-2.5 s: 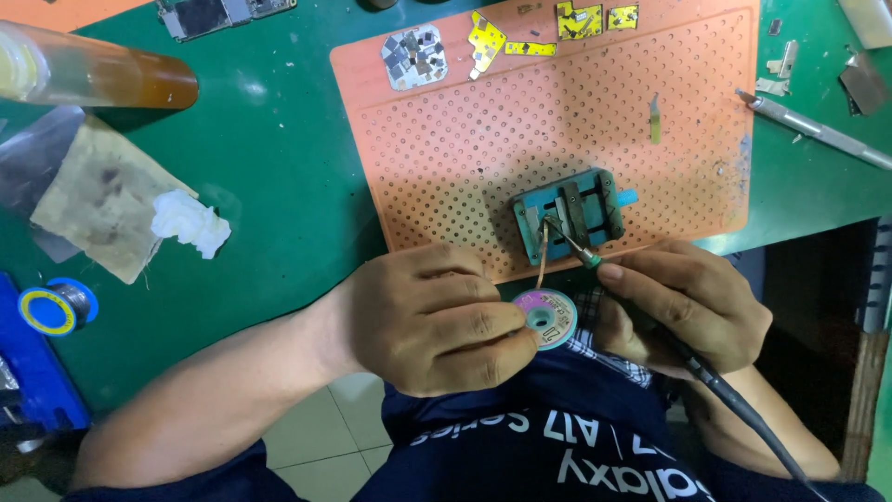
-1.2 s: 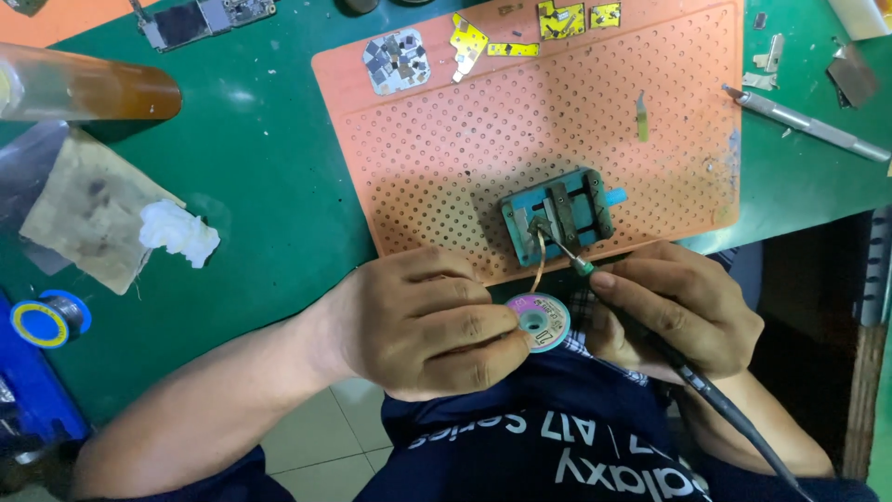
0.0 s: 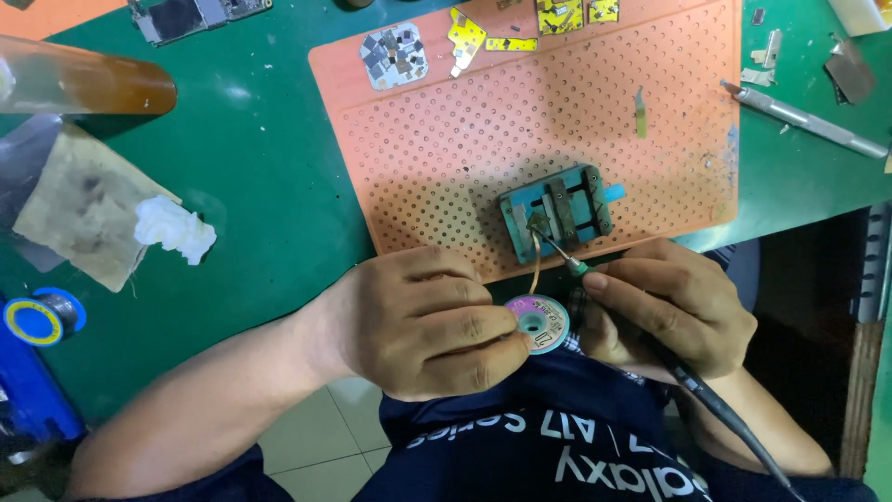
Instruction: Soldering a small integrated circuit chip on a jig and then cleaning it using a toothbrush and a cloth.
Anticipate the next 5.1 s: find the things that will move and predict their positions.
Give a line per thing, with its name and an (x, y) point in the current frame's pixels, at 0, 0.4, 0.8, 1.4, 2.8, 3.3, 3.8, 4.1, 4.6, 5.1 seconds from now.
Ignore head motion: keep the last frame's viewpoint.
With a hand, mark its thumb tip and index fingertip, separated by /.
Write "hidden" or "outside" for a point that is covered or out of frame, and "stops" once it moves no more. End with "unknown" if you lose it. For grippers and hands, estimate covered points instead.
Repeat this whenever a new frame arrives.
soldering iron with green collar: (613, 296) (602, 306) (666, 228) (652, 254) hidden hidden hidden hidden hidden hidden
teal and pink desoldering wick spool: (534, 325) (530, 327) (431, 246) (418, 218) (260, 173) (260, 173) (260, 173) (293, 191) (810, 292) outside
small blue chip jig: (555, 213) (555, 213) (555, 213) (555, 213) (555, 213) (555, 213) (555, 213) (555, 213) (555, 213) (583, 223)
left hand: (528, 338)/(523, 342) (521, 342)/(519, 347) (400, 312)/(388, 302) (375, 301)/(362, 304) (175, 372)/(197, 361) (576, 360)/(549, 246) (323, 280)/(266, 254) (289, 292)/(296, 261) (890, 397)/outside (632, 298)/(596, 246)
right hand: (584, 307)/(589, 284) (588, 312)/(589, 295) (622, 222)/(623, 242) (610, 266)/(614, 255) unknown

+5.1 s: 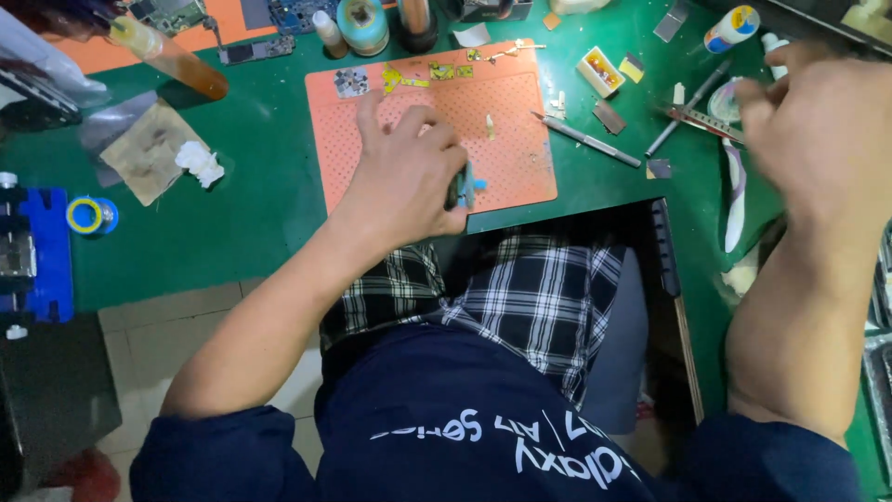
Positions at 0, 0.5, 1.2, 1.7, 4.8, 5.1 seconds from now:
small blue chip jig: (457, 184) (441, 189) (446, 189) (444, 183) (390, 171) (390, 181)
small integrated circuit chip: (430, 179) (430, 179) (434, 185) (436, 178) hidden (398, 175)
left hand: (466, 205)/(444, 170) (409, 214)/(397, 145) (419, 180)/(397, 120) (416, 188)/(410, 122) (383, 208)/(337, 166) (390, 213)/(332, 154)
right hand: (739, 85)/(775, 62) (470, 204)/(473, 197) (468, 190)/(469, 186) (461, 200)/(466, 195) unknown

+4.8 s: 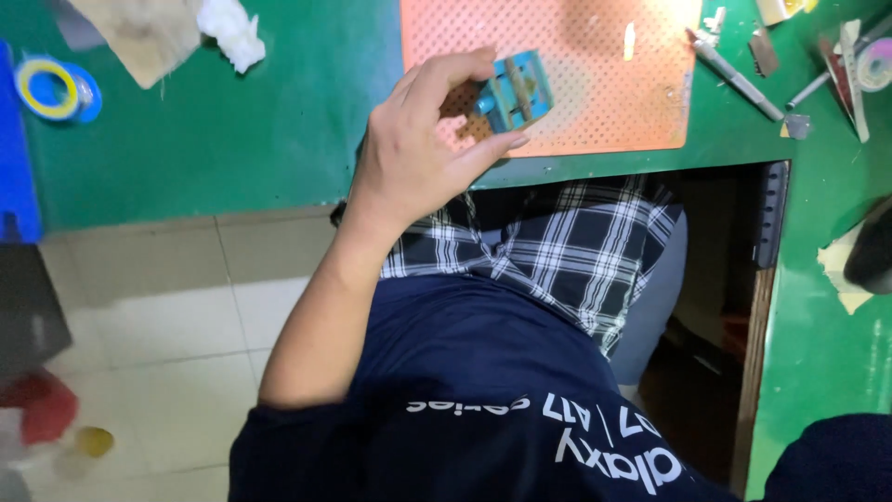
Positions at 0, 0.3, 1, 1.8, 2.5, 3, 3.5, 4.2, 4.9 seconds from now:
small blue chip jig: (516, 92) (529, 102) (532, 100) (534, 97) (532, 94) (536, 86) (542, 87) (547, 92) (554, 96)
purple and white toothbrush: hidden hidden (594, 162) (603, 155) (593, 168) (601, 163) (622, 166) (632, 172) (723, 143)
left hand: (522, 143)/(486, 76) (534, 151)/(494, 57) (531, 147)/(473, 27) (535, 146)/(472, 22) (529, 144)/(465, 11) (534, 138)/outside (533, 141)/(464, 5) (539, 139)/outside (528, 145)/(503, 7)

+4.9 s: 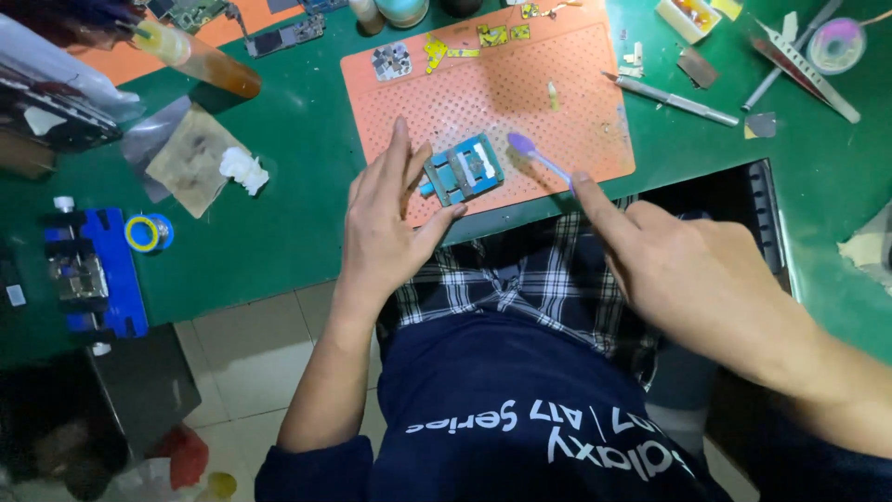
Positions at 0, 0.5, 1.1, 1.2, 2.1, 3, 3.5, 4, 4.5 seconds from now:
small integrated circuit chip: (474, 165) (474, 165) hidden hidden hidden (470, 178) (476, 215) (488, 227) hidden
purple and white toothbrush: (585, 192) (534, 215) (515, 219) (516, 216) (608, 135) (625, 177) (638, 194) (596, 236) (588, 220)
left hand: (462, 209)/(392, 126) (418, 199)/(368, 149) (420, 200)/(367, 147) (424, 199)/(369, 149) (462, 151)/(460, 151) (478, 190)/(340, 71) (482, 229)/(319, 131) (498, 251)/(329, 146) (501, 237)/(353, 125)
right hand: (604, 243)/(581, 174) (593, 269)/(530, 206) (560, 266)/(508, 210) (561, 262)/(509, 203) (629, 205)/(616, 123) (677, 220)/(615, 176) (682, 214)/(634, 176) (657, 255)/(601, 218) (644, 246)/(585, 212)

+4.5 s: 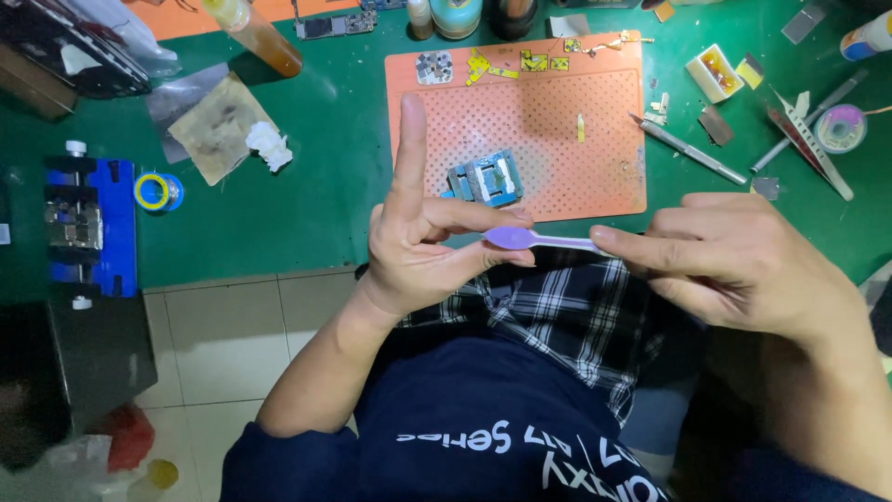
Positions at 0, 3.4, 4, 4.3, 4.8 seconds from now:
purple and white toothbrush: (606, 245) (847, 211) (528, 224) (526, 226) (545, 215)
left hand: (524, 247)/(411, 117) (424, 42)/(553, 5) (398, 42)/outside (416, 67)/(515, 7) (428, 71)/(540, 19)
right hand: (656, 277)/(605, 238) (850, 226)/(805, 249) (532, 268)/(531, 220) (528, 266)/(528, 221) (546, 251)/(547, 205)

